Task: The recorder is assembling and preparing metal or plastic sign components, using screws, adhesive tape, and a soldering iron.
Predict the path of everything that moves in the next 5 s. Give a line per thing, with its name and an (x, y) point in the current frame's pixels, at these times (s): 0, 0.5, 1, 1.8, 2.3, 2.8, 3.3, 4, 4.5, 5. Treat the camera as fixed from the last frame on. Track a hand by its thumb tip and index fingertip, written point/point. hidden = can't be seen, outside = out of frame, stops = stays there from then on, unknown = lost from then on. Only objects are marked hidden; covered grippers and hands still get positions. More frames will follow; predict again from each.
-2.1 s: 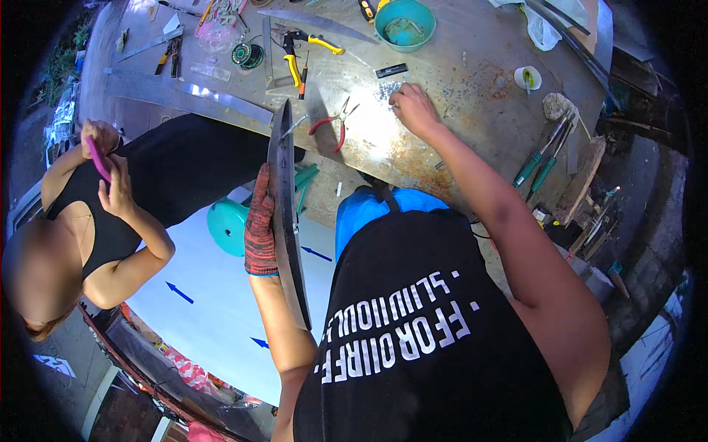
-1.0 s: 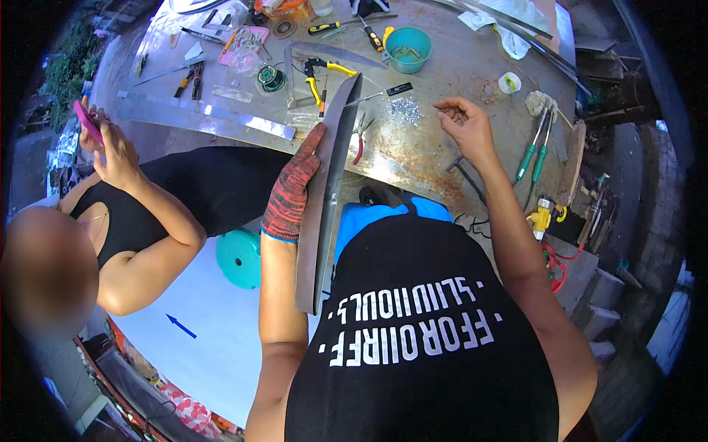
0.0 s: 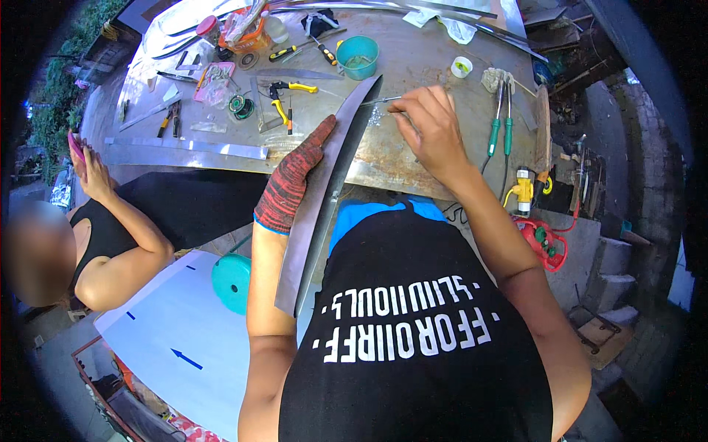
curved metal channel piece: (324, 193) (353, 195) (356, 201) (359, 166) (362, 142) (355, 152) (356, 143) (352, 151) stops
thin flux applicator stick: (462, 70) (462, 70) (462, 70) (462, 70) (464, 72) (472, 68) (516, 83) (452, 77) stops
left hand: (317, 150)/(330, 123) (356, 145)/(365, 113) (359, 150)/(373, 117) (357, 133)/(350, 108) (356, 105)/(343, 91) (343, 109)/(343, 90) (354, 95)/(360, 74) (359, 102)/(363, 76) (358, 101)/(361, 75) (365, 99)/(365, 77)
right hand: (401, 119)/(398, 109) (417, 100)/(414, 90) (432, 104)/(426, 94) (480, 114)/(481, 104) (458, 88)/(459, 75) (477, 74)/(476, 70) (528, 99)/(531, 90) (481, 96)/(480, 86) (482, 93)/(480, 84) (483, 88)/(482, 78)

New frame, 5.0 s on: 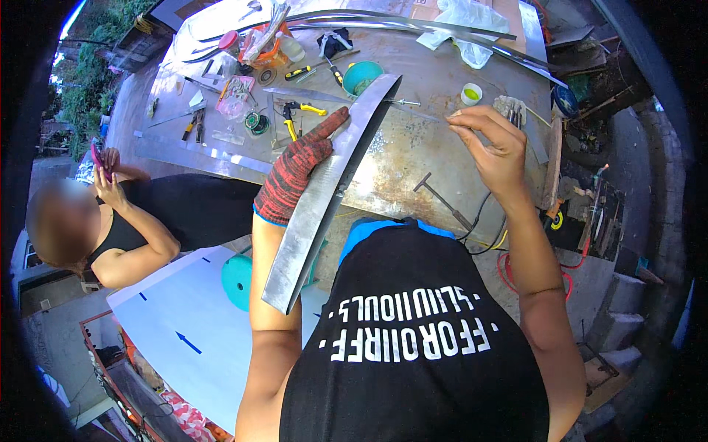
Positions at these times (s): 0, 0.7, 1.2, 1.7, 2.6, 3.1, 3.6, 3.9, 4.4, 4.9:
curved metal channel piece: (324, 190) (320, 178) (325, 167) (317, 178) (324, 209) (346, 225) (359, 228) (360, 227) (357, 226) (356, 223)
green-handled soldering iron: (510, 117) (510, 117) (510, 117) (523, 132) (480, 185) (444, 242) (470, 266) (462, 283) (441, 312) (422, 323)
thin flux applicator stick: (423, 115) (491, 101) (478, 99) stops
left hand: (330, 147)/(344, 118) (313, 144)/(326, 124) (312, 135)/(319, 122) (310, 147)/(319, 128) (327, 185)/(341, 162) (349, 208)/(360, 190) (367, 211)/(378, 195) (368, 209)/(379, 193) stops
right hand: (459, 130)/(456, 120) (505, 110)/(505, 103) (476, 115)/(473, 108) (491, 171)/(507, 166) (502, 204)/(510, 198) (473, 253)/(476, 238) (481, 229)/(481, 221) (482, 221)/(480, 211) stops

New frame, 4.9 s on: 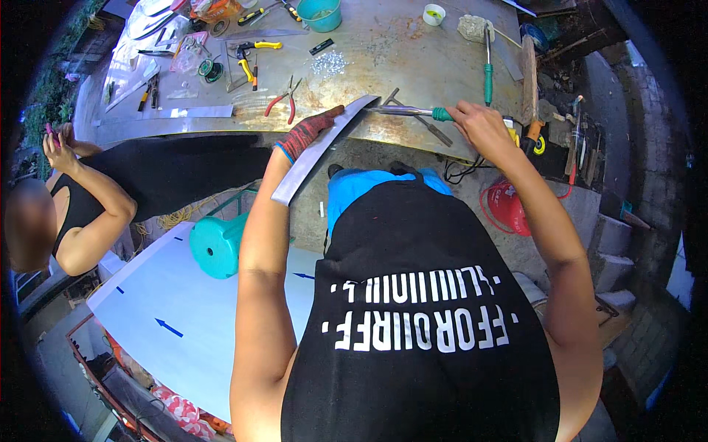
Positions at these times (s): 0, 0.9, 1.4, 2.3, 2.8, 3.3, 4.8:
left hand: (333, 123)/(345, 110) (331, 124)/(345, 110) (332, 119)/(345, 109) (334, 111)/(345, 108) stops

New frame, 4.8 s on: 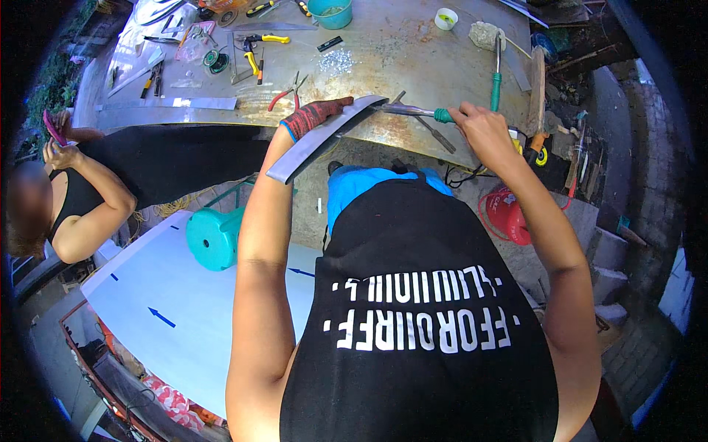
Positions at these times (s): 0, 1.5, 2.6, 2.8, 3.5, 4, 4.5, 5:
curved metal channel piece: (322, 135) (321, 133) (323, 130) (321, 131) (323, 131) (322, 132) (303, 132) (258, 132)
green-handled soldering iron: (426, 113) (431, 113) (428, 111) (427, 112) (430, 113) (436, 113) (515, 93) (503, 69)
left hand: (343, 108)/(356, 103) (343, 107)/(355, 104) (348, 104)/(360, 101) (344, 106)/(354, 104) (348, 104)/(361, 101) (342, 108)/(353, 104) (300, 112)/(322, 89) (211, 98)/(276, 78)
right hand: (467, 125)/(457, 115) (468, 125)/(463, 117) (467, 124)/(460, 116) (466, 125)/(459, 117) (466, 128)/(461, 117) (475, 129)/(467, 117) (536, 140)/(538, 117) (512, 120)/(519, 108)

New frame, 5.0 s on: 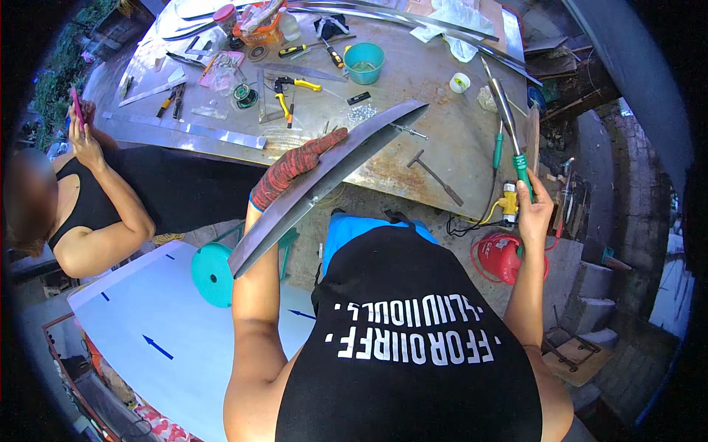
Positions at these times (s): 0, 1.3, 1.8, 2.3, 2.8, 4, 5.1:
curved metal channel piece: (323, 180) (352, 139) (363, 107) (357, 116) (351, 128) (314, 151) (351, 129)
green-handled soldering iron: (513, 138) (498, 137) (488, 132) (486, 135) (489, 107) stops
left hand: (283, 139)/(340, 132) (362, 106)/(377, 91) (337, 85)/(362, 79) (330, 103)/(349, 88) (334, 110)/(355, 96) (280, 99)/(340, 78) (347, 152)/(342, 129)
right hand: (519, 181)/(524, 170) (492, 164)/(502, 157) (479, 153)/(490, 146) (474, 155)/(486, 150) (469, 99)/(477, 85) (425, 78)/(428, 72) (424, 120)/(428, 91)

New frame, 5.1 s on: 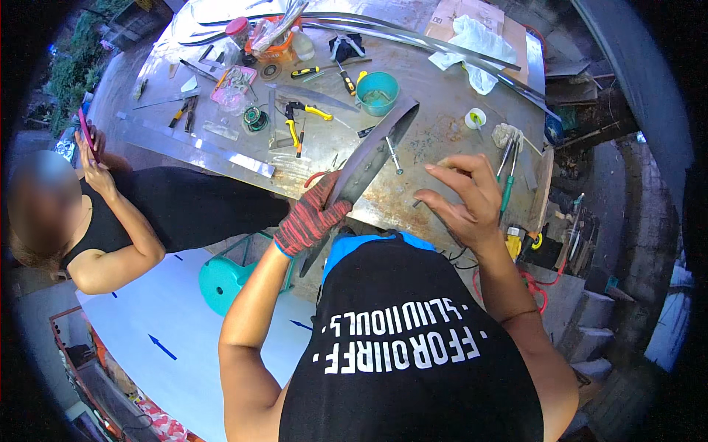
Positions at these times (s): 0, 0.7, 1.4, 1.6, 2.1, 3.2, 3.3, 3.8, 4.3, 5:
curved metal channel piece: (354, 182) (350, 168) (287, 228) (286, 244) (291, 252) (296, 236) (295, 240) (296, 256) stops
left hand: (348, 209)/(346, 180) (345, 207)/(340, 172) (297, 246)/(284, 234) (294, 259)/(283, 248) (303, 269)/(290, 258) (304, 252)/(291, 238) (303, 255)/(289, 242) (305, 271)/(292, 260) (307, 274)/(294, 264) (310, 273)/(295, 263)
right hand: (424, 195)/(430, 171) (443, 181)/(451, 160) (425, 171)/(424, 167) (405, 163)/(403, 160) (392, 156)/(388, 157) (410, 164)/(409, 159) (406, 165)/(405, 161) (393, 156)/(395, 154) (394, 153)/(392, 151) (392, 147)/(391, 145)

